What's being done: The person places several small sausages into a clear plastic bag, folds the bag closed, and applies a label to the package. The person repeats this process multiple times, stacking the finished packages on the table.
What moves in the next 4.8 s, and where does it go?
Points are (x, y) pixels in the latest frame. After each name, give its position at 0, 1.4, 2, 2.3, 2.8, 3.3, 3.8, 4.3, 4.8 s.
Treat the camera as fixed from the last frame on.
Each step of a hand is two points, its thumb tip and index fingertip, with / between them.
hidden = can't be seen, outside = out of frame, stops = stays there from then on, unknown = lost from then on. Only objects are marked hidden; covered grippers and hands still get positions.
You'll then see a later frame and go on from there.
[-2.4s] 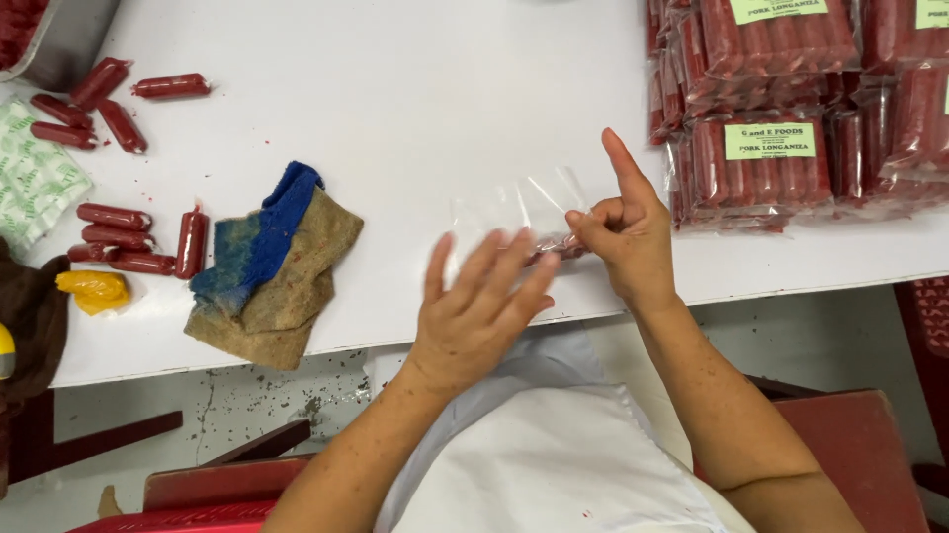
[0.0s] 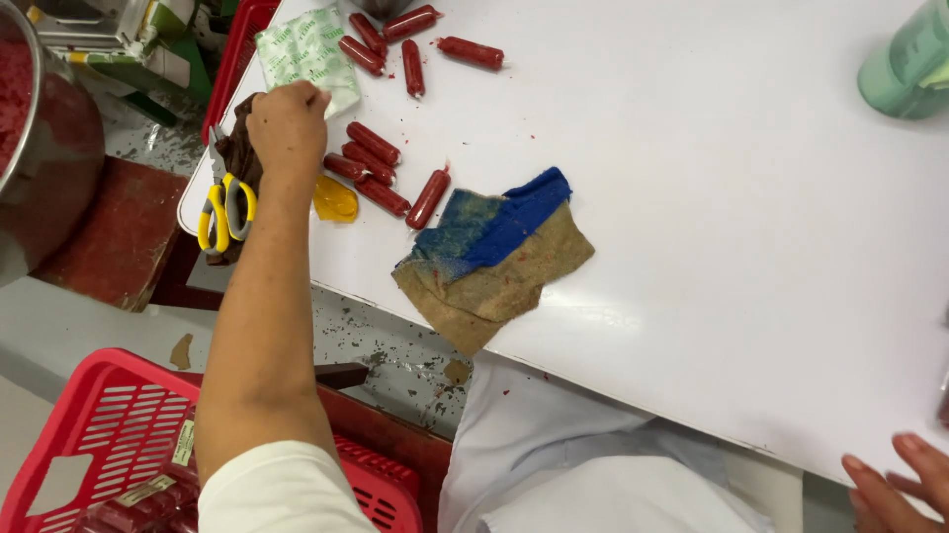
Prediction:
clear plastic bag: hidden (835, 322) (826, 315) (830, 317) (840, 313) (841, 325) (872, 321) (872, 326) (836, 321)
small red sausage: (470, 52) (478, 49) (707, 311) (707, 311) (707, 311) (707, 311) (707, 311) (711, 275) (691, 303)
small red sausage: (411, 22) (411, 22) (411, 22) (411, 22) (411, 22) (509, 32) (705, 290) (698, 261) (599, 195)
small red sausage: (412, 68) (412, 68) (412, 68) (412, 68) (478, 97) (471, 124) stops
left hand: (327, 97)/(328, 112) (495, 28)/(460, 36) (625, 171)/(628, 143) (413, 21)/(382, 18) (492, 84)/(484, 85) (499, 48)/(498, 37) (683, 244)/(674, 237) (708, 292)/(722, 258) (688, 301)/(669, 253)

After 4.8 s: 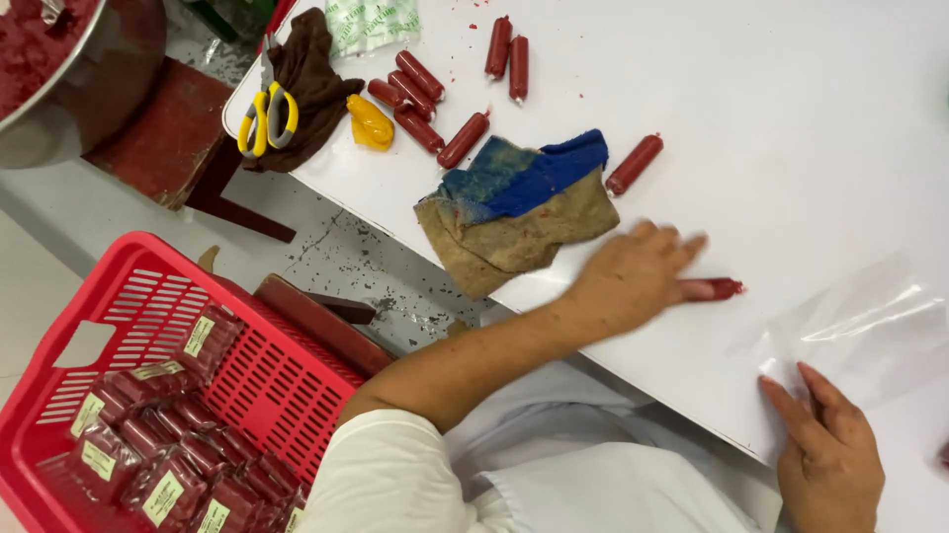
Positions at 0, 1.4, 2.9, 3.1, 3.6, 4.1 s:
clear plastic bag: (848, 333) (829, 336) (835, 342) (837, 337) stops
small red sausage: (703, 290) (691, 316) (711, 338) (711, 342) (700, 333) (700, 333)
small red sausage: (420, 129) (420, 129) (663, 278) (670, 272) (656, 271) (656, 271)
small red sausage: (463, 139) (597, 205) (711, 304) (714, 310) (700, 299) (700, 299)
left hand: (699, 283)/(692, 233) (592, 213)/(607, 178) (723, 353)/(730, 323) (712, 323)/(692, 290) outside (444, 4)/outside
right hand: (817, 427)/(774, 385) (806, 417)/(770, 396) (794, 418)/(774, 389) (793, 419)/(775, 392) (797, 412)/(772, 388) (792, 409)/(775, 381)

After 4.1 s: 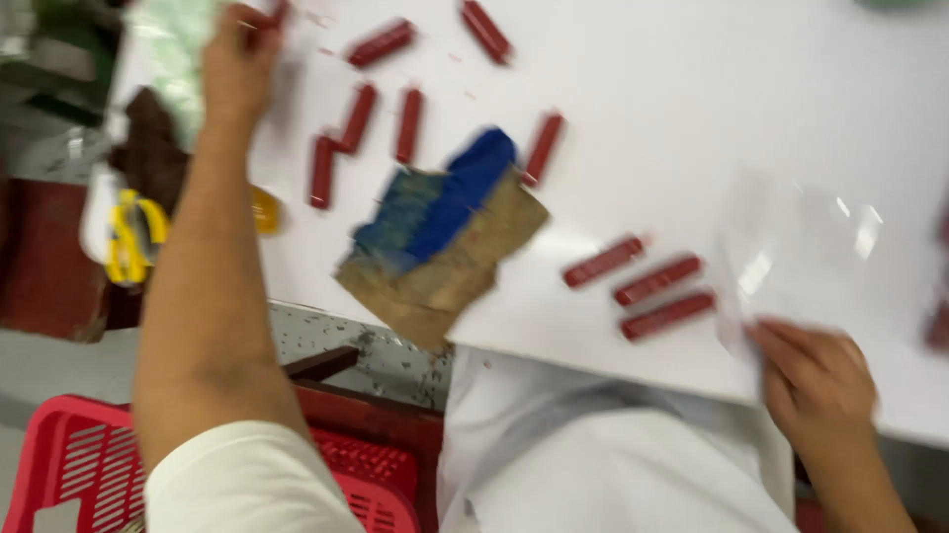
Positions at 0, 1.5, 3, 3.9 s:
clear plastic bag: (801, 264) (708, 271) (750, 282) (796, 323)
small red sausage: (667, 315) (689, 446) hidden hidden
small red sausage: (603, 262) (717, 382) hidden hidden
small red sausage: (657, 280) (697, 412) hidden hidden
left hand: (276, 43)/(269, 29) (685, 450)/(725, 375) (689, 393)/(680, 336) (685, 423)/(701, 321)
right hand: (781, 351)/(757, 329) (680, 398)/(683, 339) (721, 395)/(690, 350) (708, 401)/(725, 347)

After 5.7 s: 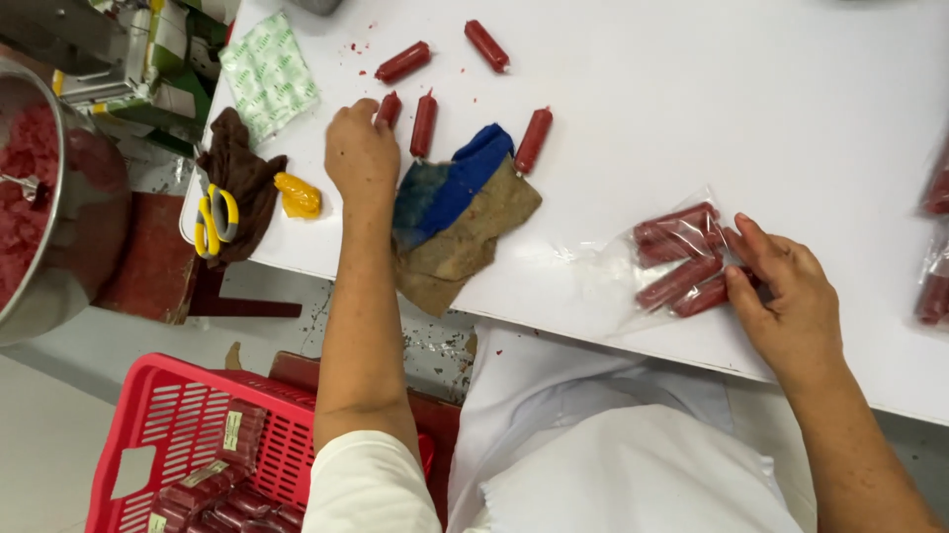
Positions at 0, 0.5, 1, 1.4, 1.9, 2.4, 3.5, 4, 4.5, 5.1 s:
clear plastic bag: (663, 264) (661, 260) (667, 262) (668, 265) (740, 245) (710, 268) (713, 275) (713, 274) (688, 288) (692, 286)
small red sausage: (387, 113) (453, 202) (656, 279) (648, 274) hidden hidden hidden hidden hidden hidden
left hand: (376, 126)/(381, 107) (453, 217)/(449, 187) (642, 293)/(655, 277) (599, 298)/(605, 279) (690, 272)/(691, 271) (633, 302)/(587, 255) (709, 315)/(712, 265) (715, 285)/(716, 270) (587, 302)/(568, 250) (696, 278)/(649, 201)
right hand: (736, 272)/(742, 221) (735, 275)/(741, 227) (734, 275)/(744, 229) (816, 224)/(774, 171) (833, 181)/(759, 141) (736, 281)/(745, 215) (728, 351)/(726, 338) (713, 350)/(714, 342) (738, 294)/(784, 243) (688, 333)/(737, 256)

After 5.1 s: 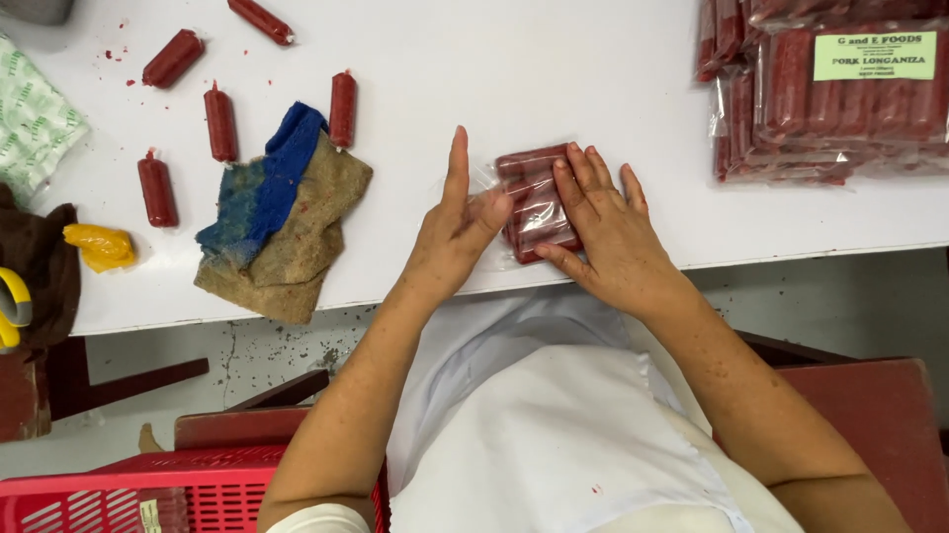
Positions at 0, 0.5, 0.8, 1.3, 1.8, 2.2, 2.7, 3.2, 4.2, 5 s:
clear plastic bag: (522, 204) (525, 202) (515, 212) (520, 210) (522, 207) (516, 204) (498, 219) (493, 207) (501, 218) (518, 215)
green paper label: hidden hidden hidden hidden hidden hidden hidden outside (508, 287) (477, 217)
left hand: (504, 194)/(454, 133) (499, 182)/(455, 122) (491, 229)/(450, 177) (469, 215)/(443, 159) (483, 208)/(448, 147) (496, 241)/(417, 169) (337, 232)/(302, 186) (287, 213)/(281, 197) (459, 290)/(452, 281) (456, 232)/(455, 229)
right hand: (536, 251)/(553, 163) (533, 265)/(560, 155) (532, 276)/(517, 178) (531, 281)/(519, 176) (526, 283)/(519, 176) (523, 290)/(500, 195) (531, 243)/(510, 147) outside (516, 291)/(528, 193) (549, 270)/(543, 141)

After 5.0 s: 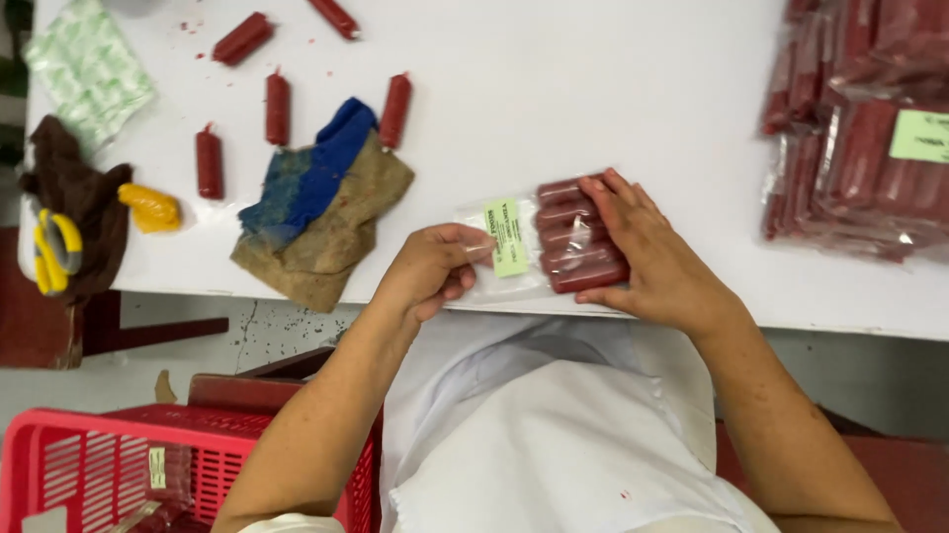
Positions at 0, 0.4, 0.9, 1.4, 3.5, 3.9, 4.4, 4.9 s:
clear plastic bag: (549, 241) (559, 236) (545, 254) (556, 286) hidden hidden hidden hidden
clear plastic bag: hidden hidden hidden hidden hidden hidden (487, 235) (570, 232)
green paper label: (507, 237) (562, 233) (569, 254) hidden hidden hidden hidden hidden
left hand: (484, 249)/(484, 246) (550, 243)/(547, 240) (490, 300)/(488, 287) (527, 328)/(486, 235) (116, 151)/(132, 146) (131, 129)/(120, 140) (354, 263)/(455, 196) (563, 208)/(533, 147)
right hand: (572, 303)/(586, 178) (568, 297)/(578, 193) (502, 203)/(497, 192) (653, 275)/(635, 275) (671, 346)/(660, 324) (591, 366)/(562, 333) (539, 285)/(600, 162) (584, 216)/(615, 145)

